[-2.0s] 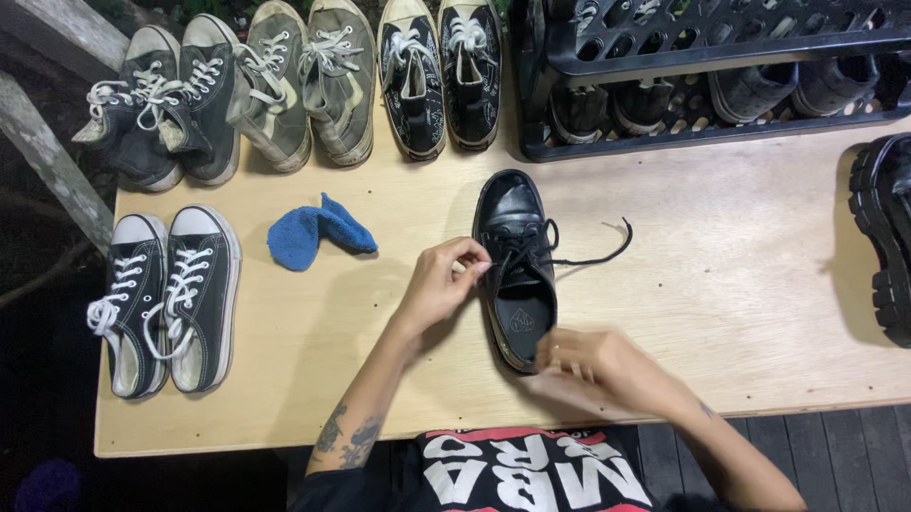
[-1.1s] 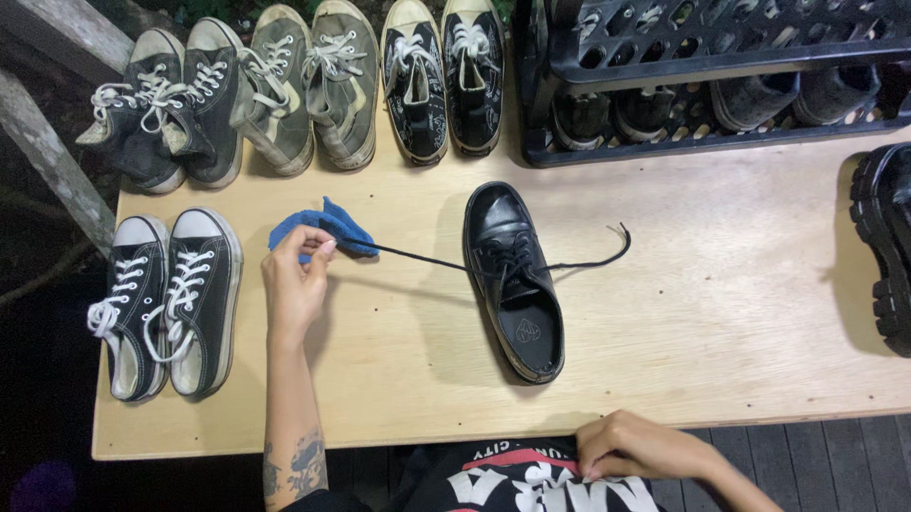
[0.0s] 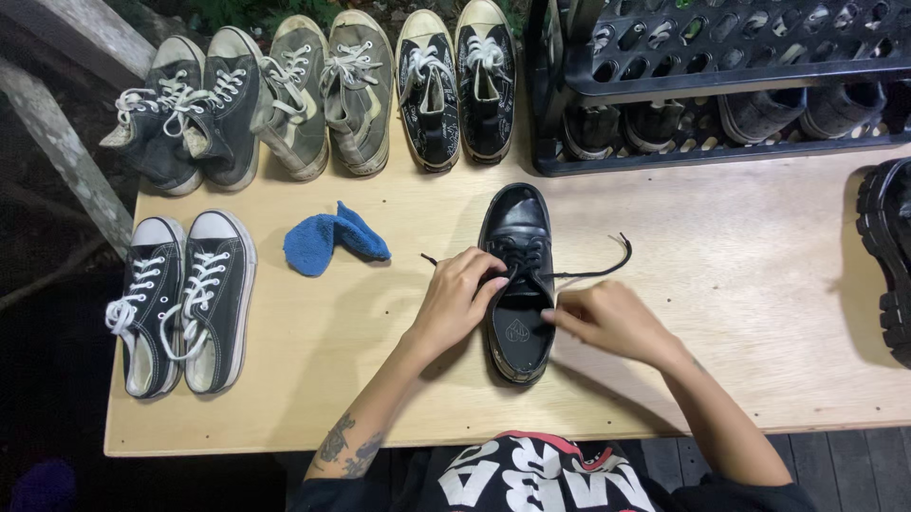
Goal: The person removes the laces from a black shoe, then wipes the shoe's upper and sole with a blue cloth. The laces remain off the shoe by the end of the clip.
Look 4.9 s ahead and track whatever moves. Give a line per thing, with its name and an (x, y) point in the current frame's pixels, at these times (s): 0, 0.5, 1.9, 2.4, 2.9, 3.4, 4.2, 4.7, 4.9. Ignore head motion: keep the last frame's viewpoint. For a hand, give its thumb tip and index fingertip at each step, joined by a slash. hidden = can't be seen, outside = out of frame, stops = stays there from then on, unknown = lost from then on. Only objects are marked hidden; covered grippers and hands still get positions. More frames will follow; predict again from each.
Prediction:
left hand: (502, 281)/(498, 271) (486, 284)/(478, 279) (560, 185)/(567, 179) (548, 175)/(555, 167) (524, 185)/(545, 168) (500, 198)/(508, 192) (398, 295)/(401, 274) (504, 285)/(495, 276) (498, 281)/(487, 275)
right hand: (546, 319)/(571, 325) (567, 289)/(582, 283) (575, 132)/(575, 78) (566, 189)/(589, 188) (577, 153)/(563, 143) (584, 188)/(576, 174) (637, 276)/(635, 263) (542, 284)/(552, 276) (552, 281)/(564, 275)

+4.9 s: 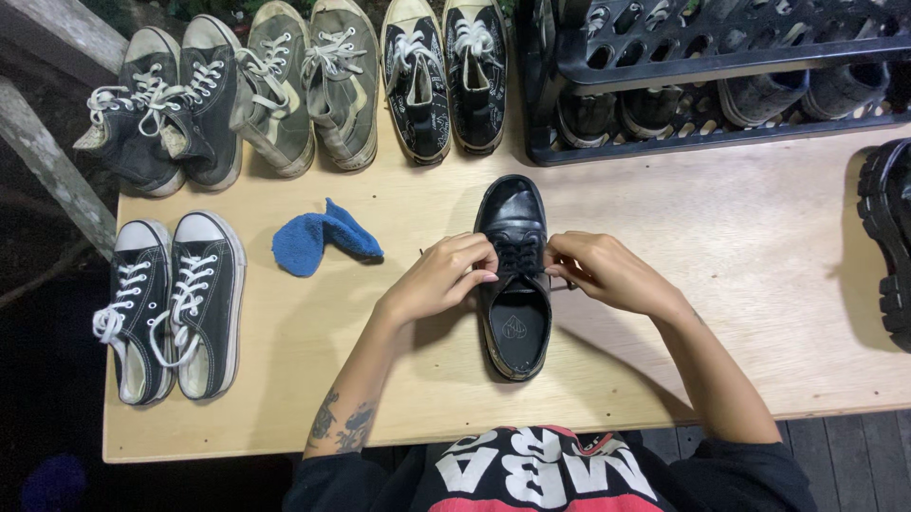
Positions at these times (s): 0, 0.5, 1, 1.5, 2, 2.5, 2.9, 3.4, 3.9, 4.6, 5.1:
left hand: (493, 274)/(481, 268) (482, 282)/(480, 274) (476, 241)/(485, 232) (519, 223)/(541, 210) (535, 246)/(538, 207) (528, 246)/(537, 223) (519, 261)/(532, 235) (521, 263)/(532, 245) (517, 263)/(526, 247) (521, 264)/(528, 251) (523, 264)/(521, 256)
right hand: (548, 272)/(560, 267) (563, 272)/(563, 268) (550, 253)/(550, 257) (536, 257)/(529, 251) (534, 246)/(539, 224) (534, 280)/(531, 266) (537, 235)/(534, 232) (532, 268)/(522, 236) (529, 256)/(518, 242) (538, 233)/(550, 223) (529, 252)/(521, 254)

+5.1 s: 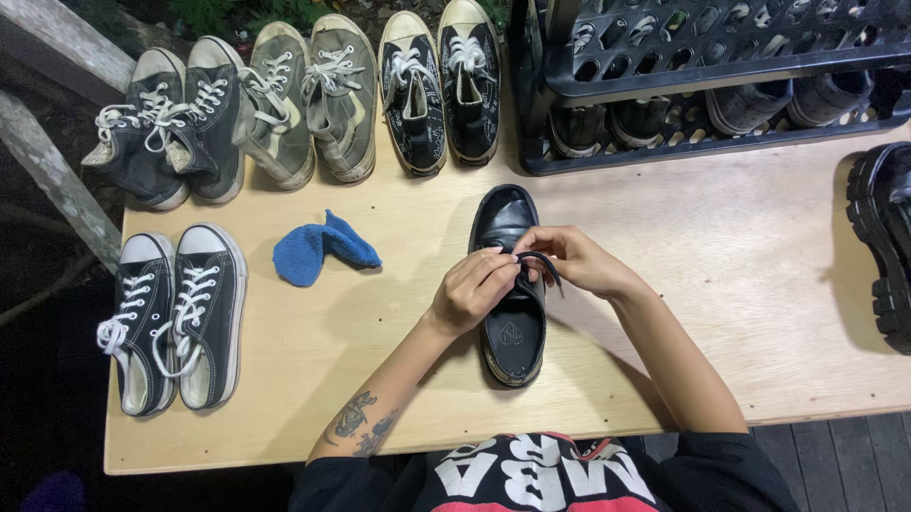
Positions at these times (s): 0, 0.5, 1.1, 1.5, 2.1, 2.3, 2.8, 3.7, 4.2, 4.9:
black leather lace-up shoe: (510, 284) (509, 285) (507, 286) (507, 285) (504, 285) (506, 283) (572, 269) (640, 20) outside (638, 5)
left hand: (517, 272)/(514, 263) (519, 265)/(504, 257) (512, 273)/(503, 267) (492, 305)/(481, 302) (490, 351)/(470, 277) (497, 391)/(467, 264) (570, 376)/(536, 257) (643, 96)/outside (619, 37)/outside (699, 107)/outside
right hand: (523, 260)/(516, 262) (524, 269)/(515, 255) (536, 248)/(533, 230) (551, 231)/(556, 210) (552, 266)/(550, 239) (543, 340)/(545, 253) (603, 375)/(611, 250) (685, 46)/outside outside (784, 133)/(793, 72)

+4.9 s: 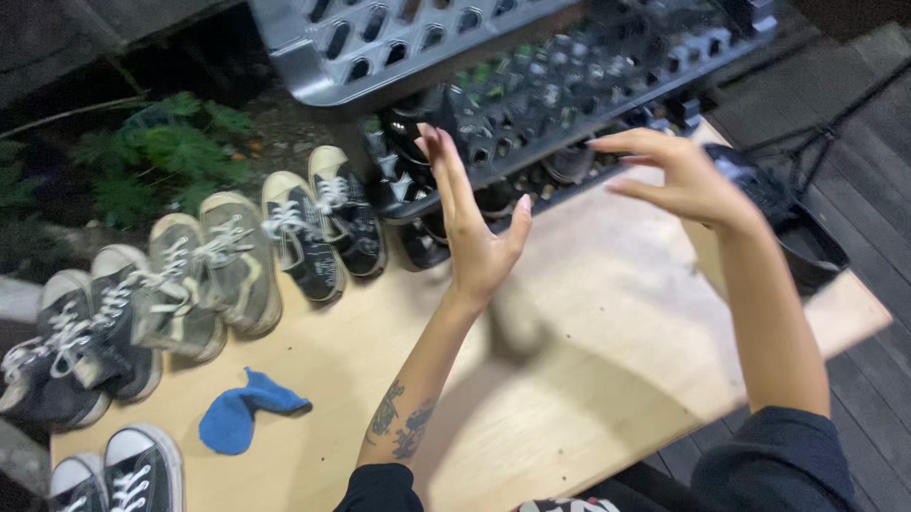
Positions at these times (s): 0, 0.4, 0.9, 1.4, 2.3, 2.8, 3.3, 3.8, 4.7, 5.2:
black leather lace-up shoe: (776, 220) (753, 208) (699, 230) (473, 332) (425, 369) (427, 371) stops
left hand: (525, 199)/(441, 134) (606, 238)/(568, 166) (542, 278)/(509, 217) (475, 363)/(397, 305) (410, 362)/(394, 315) (412, 373)/(397, 328) (423, 369)/(414, 360) (425, 369)/(417, 361) (440, 378)/(423, 365) (416, 359)/(422, 371)
right hand: (610, 190)/(596, 142) (756, 230)/(792, 200) (712, 239)/(734, 230) (489, 344)/(496, 331) (438, 394)/(433, 374) (445, 386)/(446, 362) (451, 365)/(458, 361) (545, 292)/(553, 305) (482, 329)/(480, 324) (432, 373)/(437, 356)

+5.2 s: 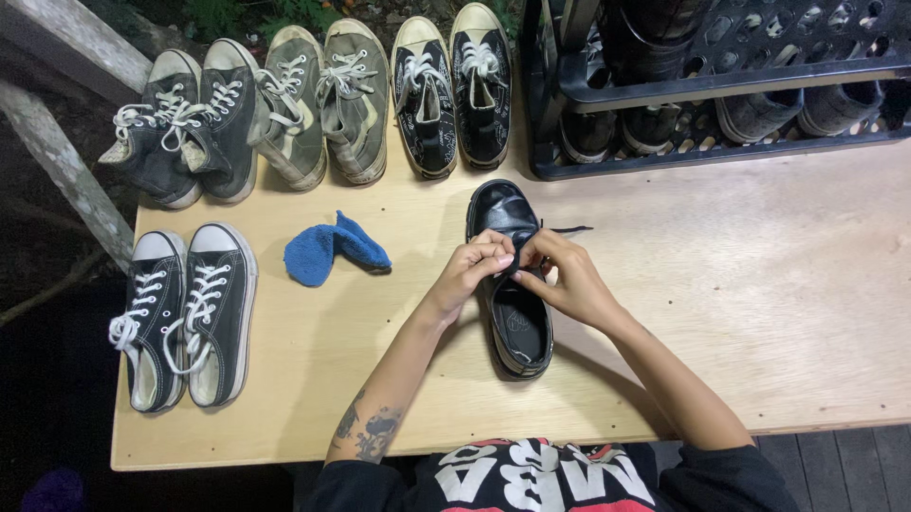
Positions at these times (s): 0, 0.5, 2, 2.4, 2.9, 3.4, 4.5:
left hand: (504, 259)/(503, 274) (425, 228)/(423, 235) (486, 274)/(474, 262) (496, 276)/(485, 275) (491, 273)/(481, 276) (494, 274)/(483, 278) (445, 234)/(446, 257)
right hand: (515, 278)/(524, 264) (603, 232)/(601, 220) (544, 268)/(539, 249) (522, 277)/(518, 259) (599, 249)/(606, 256) (697, 210)/(681, 222) (535, 274)/(535, 249)

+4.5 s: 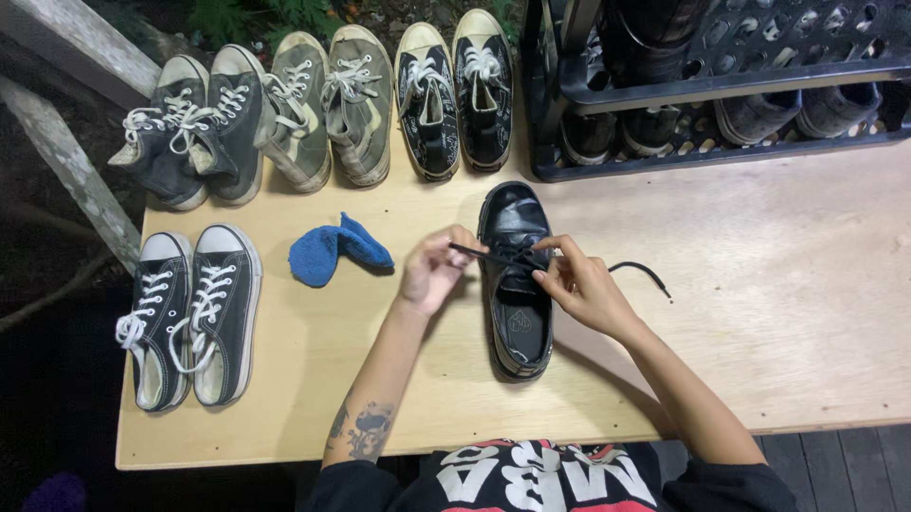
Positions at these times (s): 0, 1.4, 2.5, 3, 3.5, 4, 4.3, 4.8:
left hand: (447, 236)/(448, 259) (372, 230)/(378, 248) (475, 266)/(464, 276) (484, 261)/(472, 270) (485, 261)/(469, 276) (487, 259)/(470, 273) (491, 248)/(483, 242) (518, 270)/(513, 255)
right hand: (536, 276)/(536, 251) (532, 274)/(525, 244) (548, 265)/(543, 241) (521, 272)/(546, 266) (638, 208)/(634, 219) (707, 184)/(690, 202) (662, 191)/(670, 199) (528, 275)/(537, 252)

